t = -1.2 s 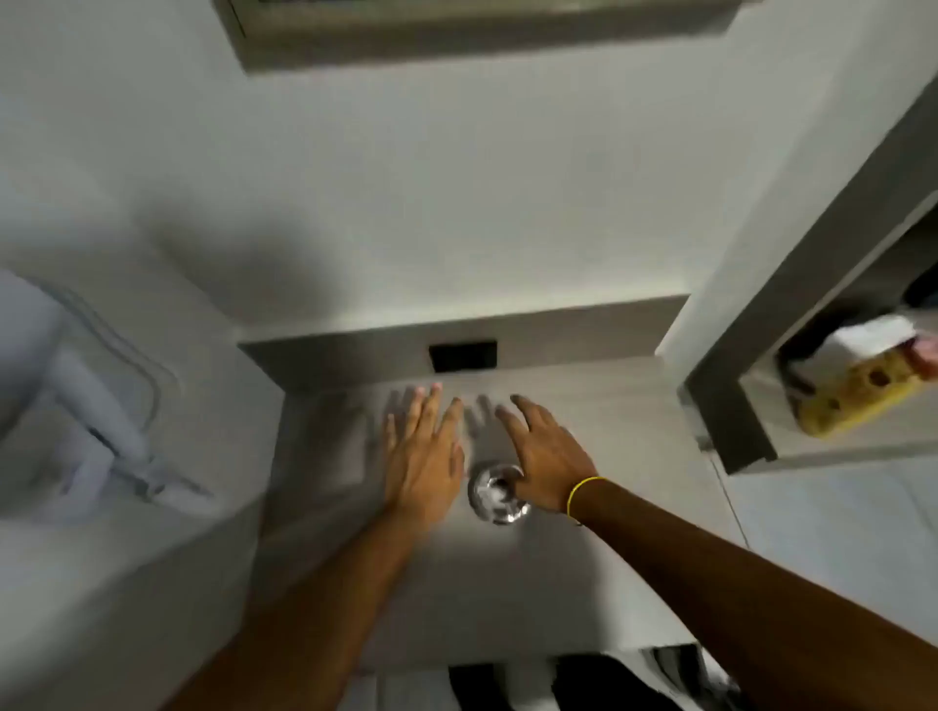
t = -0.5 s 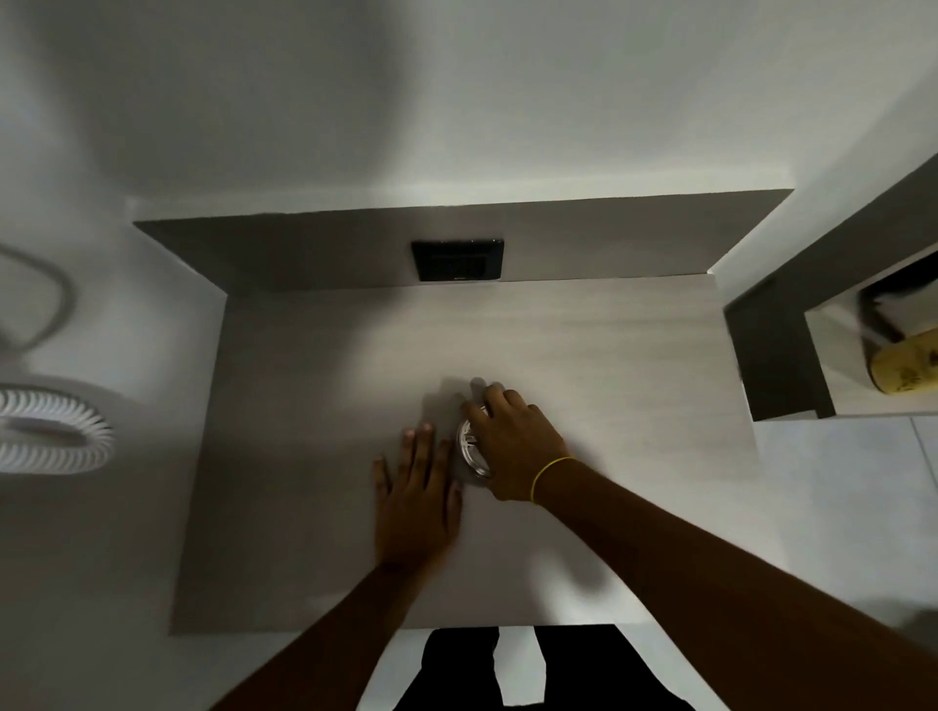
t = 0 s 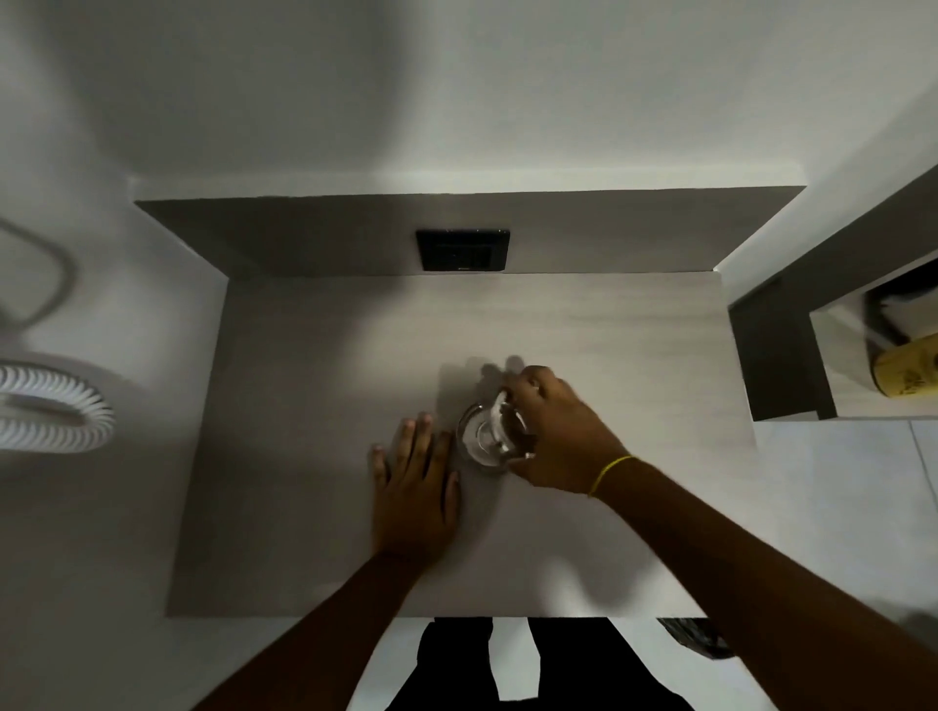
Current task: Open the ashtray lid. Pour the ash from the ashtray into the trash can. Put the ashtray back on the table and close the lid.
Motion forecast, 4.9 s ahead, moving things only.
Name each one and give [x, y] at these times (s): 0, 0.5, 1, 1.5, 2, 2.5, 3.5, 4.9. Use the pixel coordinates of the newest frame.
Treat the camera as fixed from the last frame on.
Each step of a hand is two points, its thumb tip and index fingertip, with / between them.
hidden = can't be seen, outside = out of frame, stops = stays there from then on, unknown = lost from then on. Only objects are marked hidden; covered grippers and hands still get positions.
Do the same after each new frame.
round metal ashtray lid with center hole: [509, 425] [572, 424] [577, 424] [582, 424] stops
round metal ashtray bowl: [485, 437] [485, 437] [485, 437] [540, 432] [880, 604] [779, 613] [727, 578] [596, 492]
left hand: [450, 474]/[440, 431] [449, 473]/[439, 430] [449, 476]/[440, 433] [478, 520]/[476, 470] [729, 618]/[779, 590] [728, 628]/[763, 615] [715, 626]/[757, 613] [496, 519]/[477, 458]
right hand: [510, 468]/[505, 379] [561, 459]/[580, 381] [533, 432]/[534, 374] [563, 422]/[548, 390] [864, 640]/[909, 622] [778, 643]/[795, 585] [737, 592]/[725, 565] [621, 507]/[636, 519]

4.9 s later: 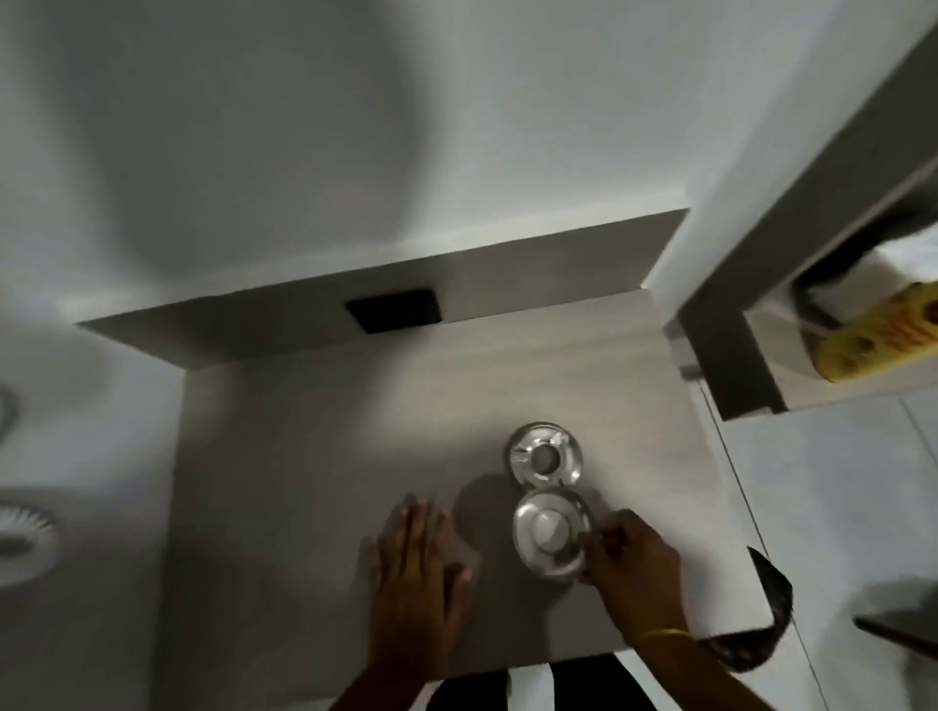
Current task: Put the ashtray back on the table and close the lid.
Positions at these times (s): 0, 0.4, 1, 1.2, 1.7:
round metal ashtray lid with center hole: [544, 457] [544, 457] [539, 457] [537, 457] [470, 468]
round metal ashtray bowl: [551, 531] [450, 477] stops
left hand: [464, 571]/[440, 511] [434, 524]/[405, 479] stops
right hand: [581, 540]/[595, 551] [491, 484]/[493, 487] [519, 477]/[528, 448] [517, 501]/[522, 429] [446, 508]/[465, 430]

